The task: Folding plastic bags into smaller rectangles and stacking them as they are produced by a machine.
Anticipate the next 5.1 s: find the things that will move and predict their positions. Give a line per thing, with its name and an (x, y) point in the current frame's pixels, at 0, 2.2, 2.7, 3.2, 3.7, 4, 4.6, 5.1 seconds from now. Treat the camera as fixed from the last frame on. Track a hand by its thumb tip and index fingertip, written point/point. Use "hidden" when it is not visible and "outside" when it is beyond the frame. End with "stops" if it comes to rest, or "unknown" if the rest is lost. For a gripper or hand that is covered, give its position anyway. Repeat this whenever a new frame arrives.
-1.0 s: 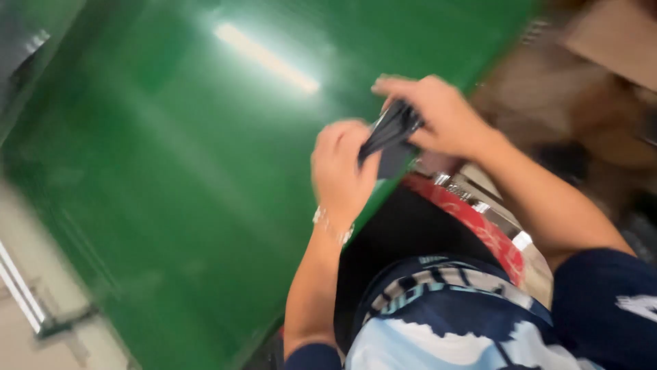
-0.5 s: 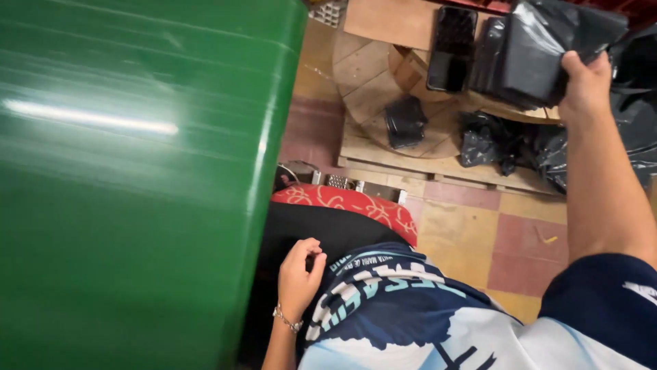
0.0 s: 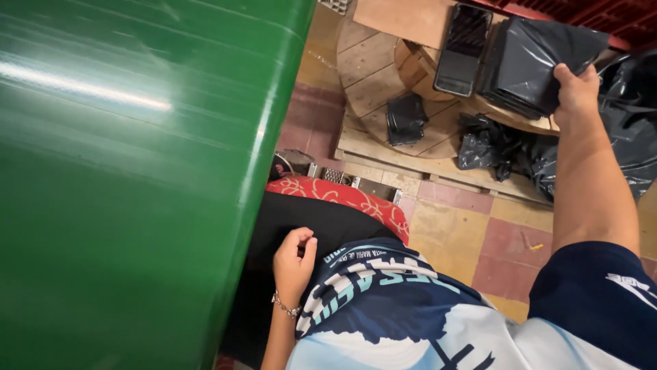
black plastic bag: hidden outside outside outside (119, 121) (114, 146) (119, 167) (114, 154)

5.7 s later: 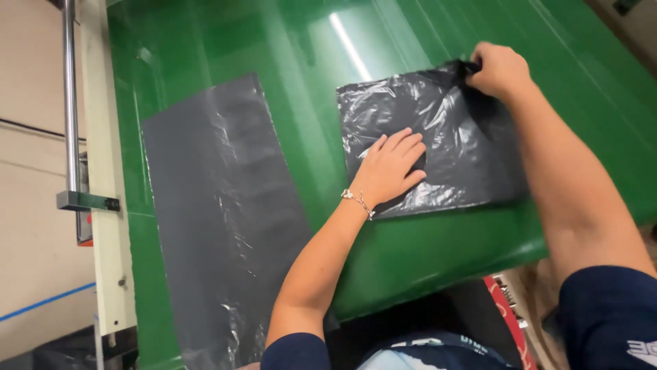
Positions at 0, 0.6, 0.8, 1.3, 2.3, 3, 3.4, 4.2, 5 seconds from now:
black plastic bag: (436, 142) (439, 172) (446, 172) (440, 176) (494, 180) (478, 181) stops
black plastic bag: (226, 221) (226, 221) (226, 221) (226, 221) (226, 221) (226, 221) (235, 243) (261, 258) (299, 193)
left hand: (425, 175)/(423, 151) (374, 205)/(373, 164) (347, 173)/(347, 162) (412, 222)/(393, 168) (457, 172)/(435, 175) (340, 358)/(318, 285) (273, 324)/(269, 307) (203, 357)/(206, 350) (207, 185)/(204, 189)
right hand: (472, 82)/(478, 68) (525, 184)/(512, 185) (516, 194)/(509, 173) (467, 183)/(478, 137) (514, 199)/(503, 196) (364, 328)/(339, 285) (315, 295)/(276, 277) (380, 298)/(362, 271) (301, 133)/(304, 104)

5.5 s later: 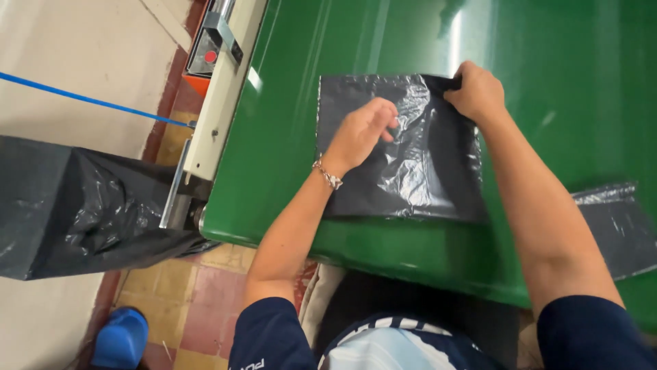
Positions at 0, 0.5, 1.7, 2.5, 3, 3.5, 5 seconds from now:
black plastic bag: (619, 228) (619, 228) (619, 228) (619, 228) outside (595, 230) outside
black plastic bag: (402, 149) (397, 181) (418, 193) (429, 196) (593, 240) (598, 230) outside
left hand: (385, 110)/(396, 119) (306, 144)/(309, 147) (377, 267)/(362, 260) (414, 177)/(402, 168) (569, 212)/(552, 205) (590, 194)/(575, 185) outside
right hand: (449, 94)/(460, 82) (469, 210)/(455, 211) (380, 257)/(375, 231) (478, 247)/(468, 227) outside (652, 261)/outside outside

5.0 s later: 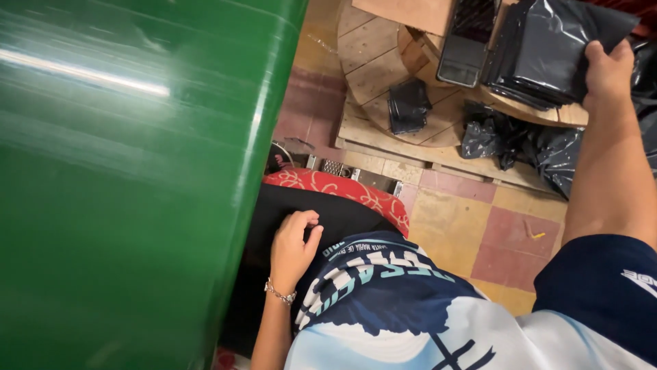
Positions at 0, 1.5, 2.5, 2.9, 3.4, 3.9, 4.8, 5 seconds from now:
black plastic bag: hidden hidden hidden hidden outside outside (132, 117) (133, 143)
left hand: (317, 229)/(317, 220) (307, 245)/(305, 240) outside (184, 363)/(181, 361) (226, 323)/(218, 323) (236, 271)/(207, 270) (184, 261)/(198, 257) (172, 310)/(177, 308)
right hand: (593, 41)/(605, 33) (424, 56)/(424, 46) (160, 251)/(145, 242) (194, 185)/(184, 175) (207, 107)/(199, 89) (169, 58)/(182, 1) (227, 40)/(203, 29) (254, 69)/(229, 72)

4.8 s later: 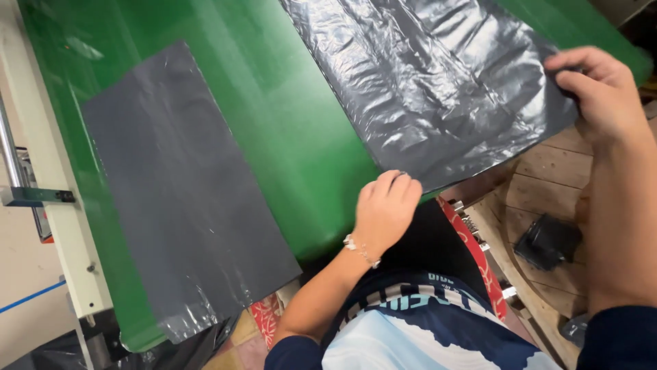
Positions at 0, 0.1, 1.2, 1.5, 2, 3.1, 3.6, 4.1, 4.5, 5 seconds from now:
black plastic bag: (431, 77) (424, 91) (394, 88) (396, 86) (392, 87) (402, 112) (395, 118) (405, 120) (422, 110) (425, 103)
left hand: (403, 184)/(412, 190) (382, 204)/(384, 206) (304, 92)/(293, 75) (325, 85)/(318, 64) (380, 132)/(393, 100) (398, 130)/(387, 94) (351, 180)/(340, 147) (374, 132)/(382, 141) (390, 97)/(372, 103) (384, 80)/(378, 88)
right hand: (557, 81)/(552, 63) (566, 111)/(541, 100) (442, 23)/(453, 28) (426, 16)/outside (423, 13)/outside (373, 132)/(375, 85) (416, 133)/(420, 91) (383, 185)/(373, 174) (445, 122)/(433, 118) (387, 125)/(386, 106)

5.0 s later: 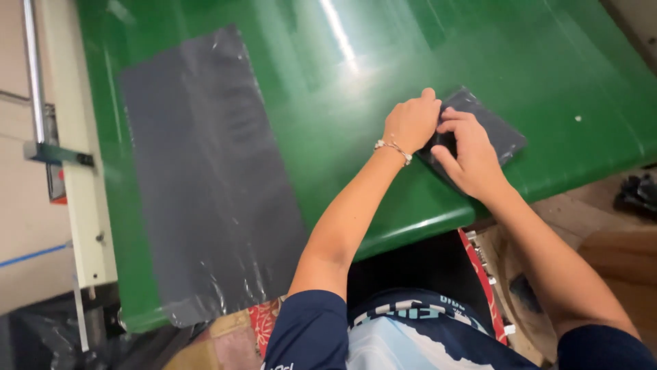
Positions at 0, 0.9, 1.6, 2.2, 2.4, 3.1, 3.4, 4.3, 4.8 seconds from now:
black plastic bag: (474, 134) (461, 135) stops
black plastic bag: (210, 175) (224, 206) (229, 208) (259, 153) (261, 153) (266, 169) (259, 177) (293, 193) (304, 172)
left hand: (435, 104)/(426, 110) (211, 305)/(208, 275) (194, 327)/(198, 319) (162, 150)/(148, 171) (165, 152)/(157, 168) (254, 203)/(237, 175) (218, 232)/(192, 205) (268, 206)/(284, 209) (270, 175)/(258, 180)
right hand: (438, 149)/(441, 131) (311, 284)/(267, 245) (353, 255)/(348, 248) (271, 87)/(281, 86) (259, 90)/(264, 65) (280, 134)/(275, 129) (313, 163)/(307, 165) (297, 261)/(289, 253) (321, 184)/(316, 181)

